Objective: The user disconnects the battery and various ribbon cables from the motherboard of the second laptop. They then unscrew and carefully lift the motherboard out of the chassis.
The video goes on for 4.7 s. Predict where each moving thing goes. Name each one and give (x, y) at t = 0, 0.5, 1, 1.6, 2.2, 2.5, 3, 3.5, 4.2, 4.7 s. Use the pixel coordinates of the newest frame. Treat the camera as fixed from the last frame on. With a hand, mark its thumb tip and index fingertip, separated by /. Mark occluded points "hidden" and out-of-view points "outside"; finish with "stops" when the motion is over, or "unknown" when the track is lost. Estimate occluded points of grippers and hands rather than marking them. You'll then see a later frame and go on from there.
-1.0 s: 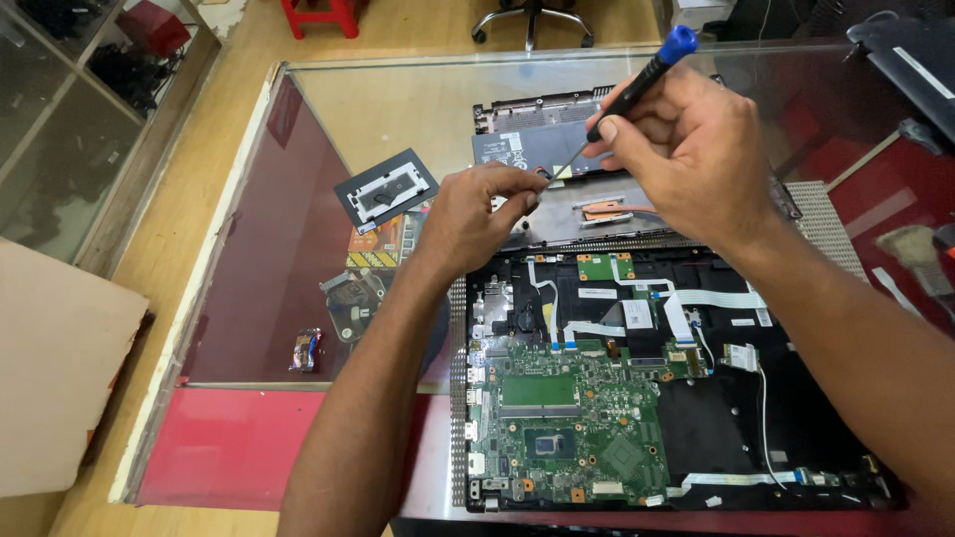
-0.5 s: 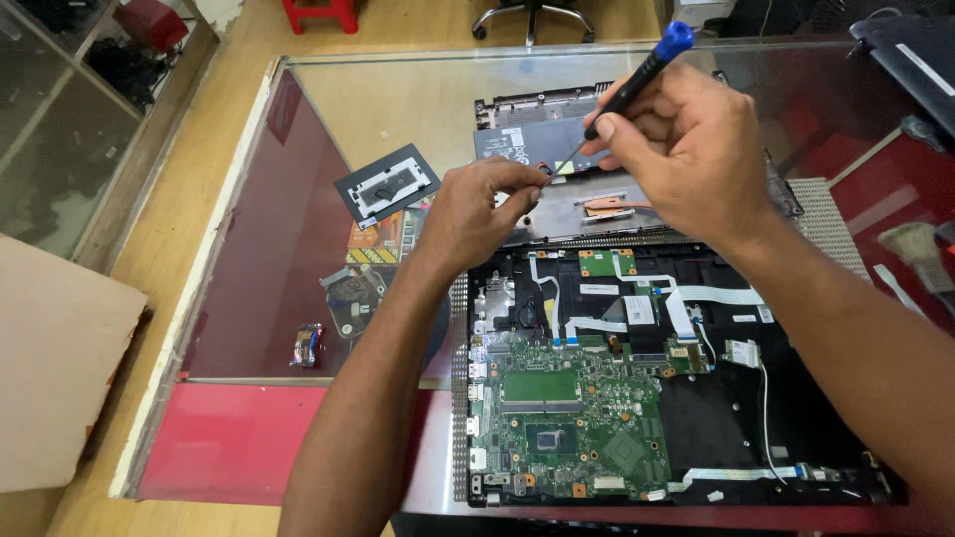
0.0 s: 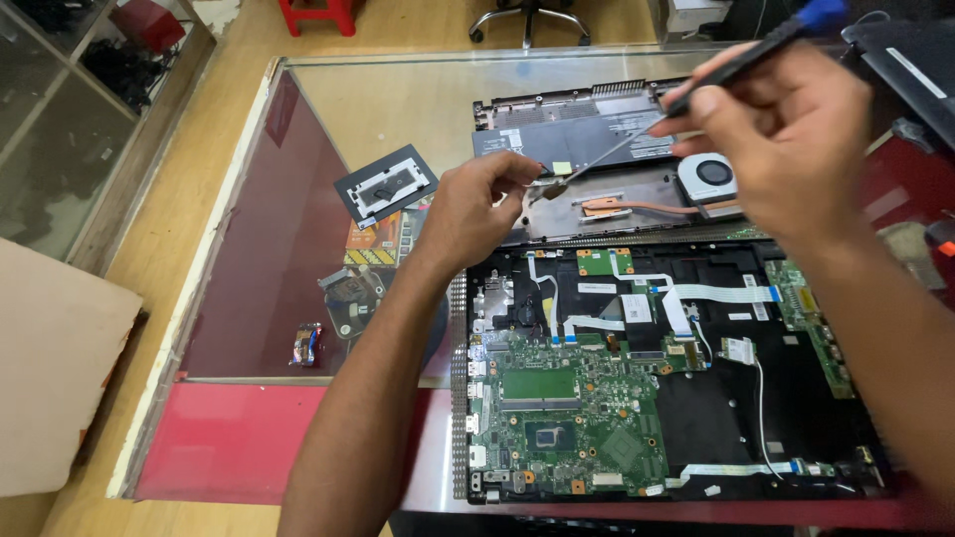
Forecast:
black precision screwdriver with blue cap: (701, 88) (780, 100) (760, 112) (737, 101) (619, 125) (619, 124) (737, 96) (766, 105) (818, 136) (933, 187)
small brownish metal bracket: (554, 191) (594, 186) (587, 195) (574, 192) (546, 184) (545, 184) (559, 177) (588, 183) (623, 207) (675, 229)
left hand: (517, 188)/(539, 175) (559, 201)/(560, 190) (577, 195)/(579, 189) (558, 192)/(561, 176) (500, 141)/(509, 131) (502, 143)/(511, 133) (546, 201)/(538, 182) (539, 181)/(540, 180) (580, 179)/(584, 164) (642, 246)/(639, 219)
right hand: (684, 99)/(688, 85) (787, 90)/(786, 90) (751, 107)/(752, 102) (739, 83)/(741, 88) (606, 132)/(609, 122) (609, 132)/(611, 122) (746, 82)/(751, 79) (772, 95)/(767, 88) (823, 130)/(821, 123) (951, 186)/(933, 178)

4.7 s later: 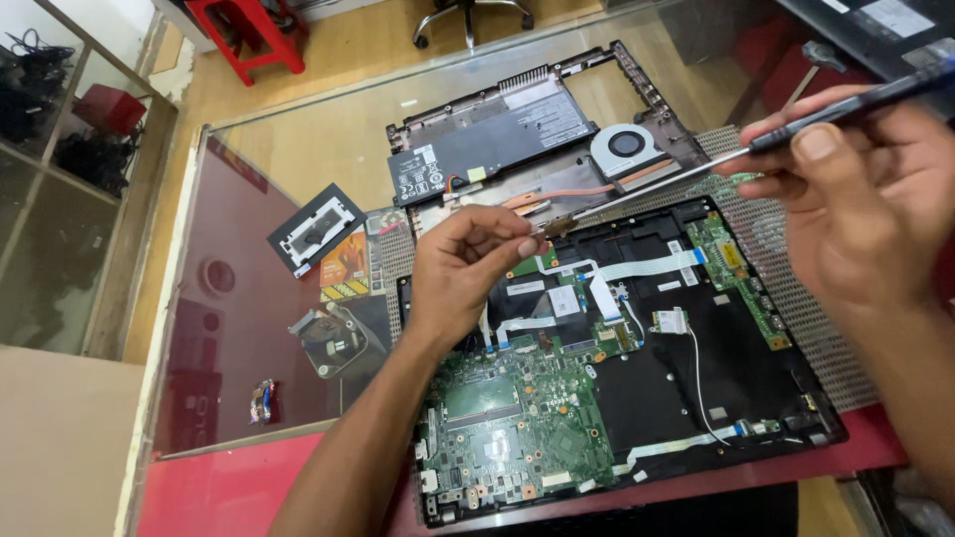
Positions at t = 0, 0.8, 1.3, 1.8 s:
black precision screwdriver with blue cap: (786, 133) (823, 157) (826, 154) (701, 83)
small brownish metal bracket: (558, 225) (560, 239) (570, 241) (550, 220)
left hand: (533, 248)/(525, 222) (524, 263)/(516, 242) (539, 265)/(526, 248) (529, 259)/(515, 221)
right hand: (798, 129)/(788, 122) (860, 157)/(843, 129) (851, 158)/(806, 143) (723, 52)/(706, 71)

